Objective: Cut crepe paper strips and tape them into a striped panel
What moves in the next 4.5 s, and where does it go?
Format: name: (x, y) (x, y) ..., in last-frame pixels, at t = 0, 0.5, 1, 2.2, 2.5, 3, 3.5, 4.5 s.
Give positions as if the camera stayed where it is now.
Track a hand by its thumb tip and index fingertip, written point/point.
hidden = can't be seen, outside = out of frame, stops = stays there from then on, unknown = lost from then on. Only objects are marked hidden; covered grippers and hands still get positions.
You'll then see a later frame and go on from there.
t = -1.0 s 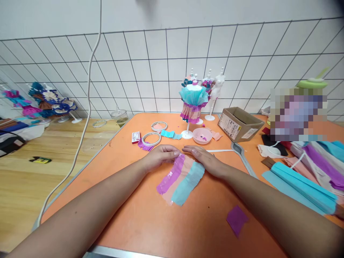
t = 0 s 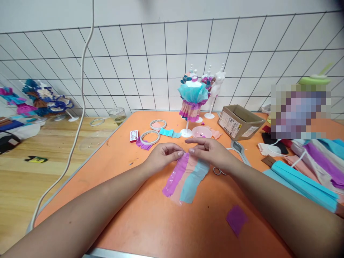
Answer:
striped purple, pink and blue crepe paper panel: (185, 179) (187, 180) (186, 178) (186, 182) (184, 189) (183, 178) (184, 174) (183, 172)
left hand: (184, 154)/(184, 155) (185, 156)/(189, 149) (185, 155)/(184, 152) (178, 174)/(177, 171) (176, 176)/(176, 175) (177, 168)/(176, 164) (173, 161)/(174, 161) (174, 160)/(176, 163)
right hand: (189, 150)/(185, 143) (191, 155)/(186, 144) (188, 150)/(185, 143) (202, 146)/(192, 144) (187, 168)/(181, 168) (189, 164)/(188, 166) (190, 161)/(188, 161) (193, 161)/(186, 163)

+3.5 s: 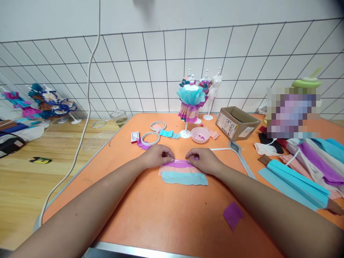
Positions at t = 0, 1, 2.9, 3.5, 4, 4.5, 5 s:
striped purple, pink and blue crepe paper panel: (183, 173) (183, 171) (184, 171) (189, 172) (185, 169) (187, 163) (186, 165)
left hand: (173, 160)/(173, 160) (174, 160)/(175, 162) (181, 165)/(186, 156) (185, 171)/(190, 161) (180, 161)/(186, 154) (173, 147)/(177, 154) (178, 155)/(174, 159)
right hand: (189, 161)/(187, 160) (192, 160)/(185, 162) (197, 164)/(195, 167) (205, 159)/(193, 160) (203, 154)/(194, 154) (195, 149)/(198, 148) (195, 150)/(198, 146)

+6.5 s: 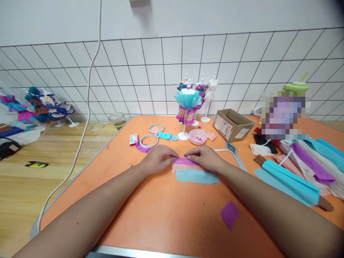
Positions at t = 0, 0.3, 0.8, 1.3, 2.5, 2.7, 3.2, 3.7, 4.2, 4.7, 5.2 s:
striped purple, pink and blue crepe paper panel: (193, 172) (193, 173) (192, 179) (194, 178) (193, 179) (187, 175) (176, 170) (181, 167) (182, 186) (181, 173) (181, 179)
small square purple paper scrap: (230, 214) (230, 214) (230, 214) (230, 214) (230, 214) (230, 214) (230, 214) (210, 202) (195, 173) (184, 151) (183, 153)
left hand: (176, 158)/(180, 158) (174, 156)/(180, 153) (182, 165)/(179, 167) (179, 161)/(175, 166) (180, 165)/(179, 166) (175, 160)/(175, 162) (172, 158)/(169, 162) (174, 157)/(171, 160) (177, 172)/(178, 171) (174, 159)/(174, 161) (172, 164)/(176, 161)
right hand: (188, 158)/(184, 157) (188, 160)/(186, 161) (185, 163)/(183, 165) (185, 162)/(184, 164) (185, 162)/(182, 164) (187, 162)/(187, 164) (193, 190)/(189, 179) (214, 196)/(216, 199) (173, 143)/(160, 134) (192, 163)/(187, 167) (188, 158)/(184, 156)

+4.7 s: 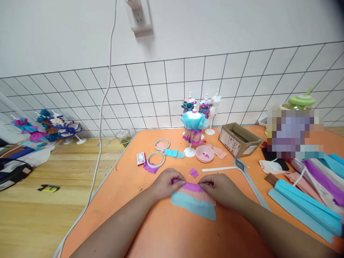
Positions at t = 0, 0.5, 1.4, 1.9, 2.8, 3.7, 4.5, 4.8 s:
small square purple paper scrap: (193, 173) (193, 174) (167, 160) stops
white double-sided tape roll: (156, 159) (156, 159) (163, 160) (162, 160) (162, 160) (164, 158) (183, 165) (182, 166)
small red and white box: (141, 158) (141, 158) (141, 158) (142, 157) (148, 151) (141, 159) stops
left hand: (184, 182)/(185, 184) (183, 187)/(187, 183) (166, 169)/(167, 167) (150, 157)/(139, 158) (152, 155)/(147, 152) (163, 164)/(163, 165) (189, 176)/(185, 167) (190, 178)/(185, 168)
right hand: (203, 186)/(199, 190) (198, 180)/(193, 176) (181, 164)/(175, 160) (206, 209)/(198, 197) (224, 177)/(219, 172) (220, 185)/(214, 183) (193, 181)/(192, 177) (193, 177)/(192, 172)

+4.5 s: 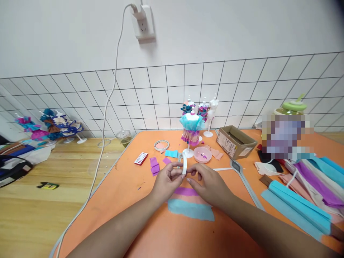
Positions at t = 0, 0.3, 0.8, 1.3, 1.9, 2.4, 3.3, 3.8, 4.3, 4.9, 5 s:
white double-sided tape roll: (182, 165) (181, 166) (181, 170) (180, 172) (179, 172) (180, 178) (168, 173) (159, 172) (163, 169) (161, 164) (161, 164)
left hand: (187, 175)/(183, 166) (188, 177)/(184, 168) (190, 181)/(185, 171) (192, 182)/(184, 173) (191, 182)/(184, 173) (186, 176)/(186, 174) (174, 173)/(170, 179) (161, 172)/(159, 177) (165, 169)/(164, 175) (164, 165)/(164, 169) (164, 165)/(163, 169)
right hand: (191, 180)/(190, 176) (191, 176)/(190, 172) (192, 177)/(190, 176) (193, 179)/(192, 179) (192, 179)/(190, 179) (195, 170)/(197, 172) (195, 175)/(196, 175) (202, 182)/(200, 175) (204, 180)/(204, 183) (205, 182)/(201, 185) (205, 183)/(201, 185)

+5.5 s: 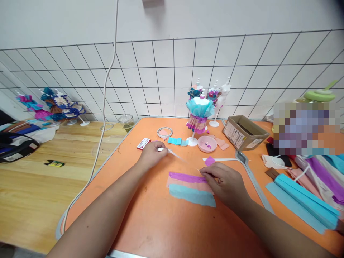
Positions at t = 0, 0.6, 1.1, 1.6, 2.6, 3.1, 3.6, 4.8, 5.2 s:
striped purple, pink and blue crepe paper panel: (191, 188) (191, 188) (191, 188) (191, 188) (191, 188) (191, 188) (191, 188) (191, 185) (192, 179)
white double-sided tape roll: (161, 149) (152, 141) (185, 146) stops
strip of white tape: (184, 161) (192, 175) (190, 187) (192, 173) (189, 175) (189, 175) (189, 176) (189, 171) (189, 167)
folded purple crepe paper offcut: (157, 149) (158, 150) (178, 148) stops
left hand: (164, 149)/(162, 153) (157, 148)/(158, 141) (173, 152)/(180, 150) (179, 169)/(179, 174) (174, 173)/(174, 165) (172, 173)/(175, 166) (172, 173)/(175, 166) (172, 169)/(171, 168) (174, 165)/(178, 160)
right hand: (208, 173)/(203, 176) (209, 176)/(213, 180) (208, 185)/(211, 188) (206, 173)/(207, 176) (206, 177)/(206, 177) (206, 178)/(205, 179) (206, 178)/(206, 179) (207, 174)/(209, 175) (210, 171)/(207, 166)

